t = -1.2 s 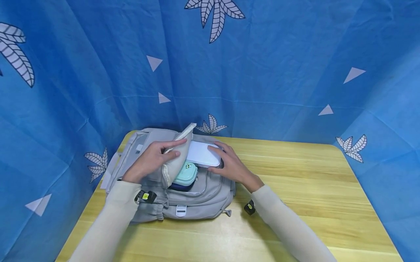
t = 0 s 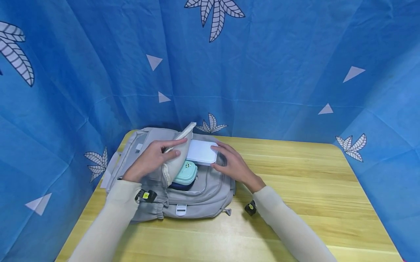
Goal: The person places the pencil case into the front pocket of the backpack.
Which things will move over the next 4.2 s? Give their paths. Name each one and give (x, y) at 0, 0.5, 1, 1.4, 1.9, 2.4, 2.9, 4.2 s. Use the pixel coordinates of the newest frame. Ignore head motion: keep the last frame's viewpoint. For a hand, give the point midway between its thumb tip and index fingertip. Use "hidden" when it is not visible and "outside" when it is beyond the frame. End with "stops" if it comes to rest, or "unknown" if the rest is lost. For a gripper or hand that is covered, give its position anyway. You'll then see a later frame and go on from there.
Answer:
gray backpack pocket flap: (177, 156) (178, 155) (178, 156) (178, 156) (178, 157) (178, 157) (179, 157) (192, 162)
left hand: (185, 146) (186, 145) (186, 145) (186, 145) (186, 146) (186, 146) (186, 145) (206, 150)
right hand: (213, 156) (206, 153) (200, 152) (196, 152) (193, 151) (193, 152) (195, 152) (234, 150)

